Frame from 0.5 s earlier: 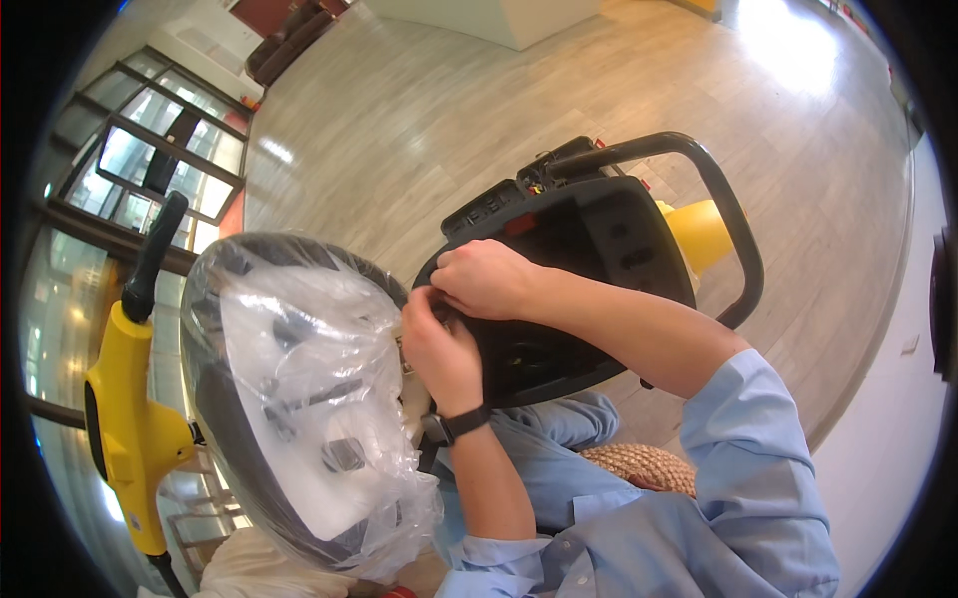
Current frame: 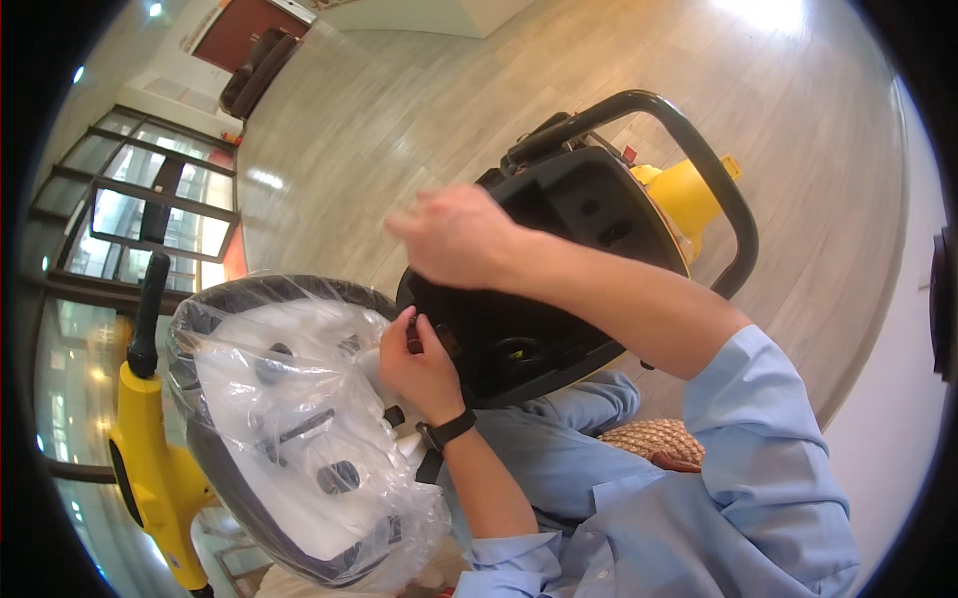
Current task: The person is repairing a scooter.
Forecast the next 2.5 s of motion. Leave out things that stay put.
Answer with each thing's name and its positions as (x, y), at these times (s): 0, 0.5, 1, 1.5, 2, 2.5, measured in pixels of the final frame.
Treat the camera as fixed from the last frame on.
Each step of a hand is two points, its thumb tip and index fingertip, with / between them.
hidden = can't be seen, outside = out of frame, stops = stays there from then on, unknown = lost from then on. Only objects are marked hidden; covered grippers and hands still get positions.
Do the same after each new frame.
black scooter storage tub with grab rail: (539, 292) (536, 285) (544, 278) (548, 278) stops
right hand: (425, 246)/(419, 237) (502, 190)/(505, 185) (501, 195)/(498, 189) (500, 197)/(503, 193) (495, 192)/(504, 193) (498, 202)/(501, 199)

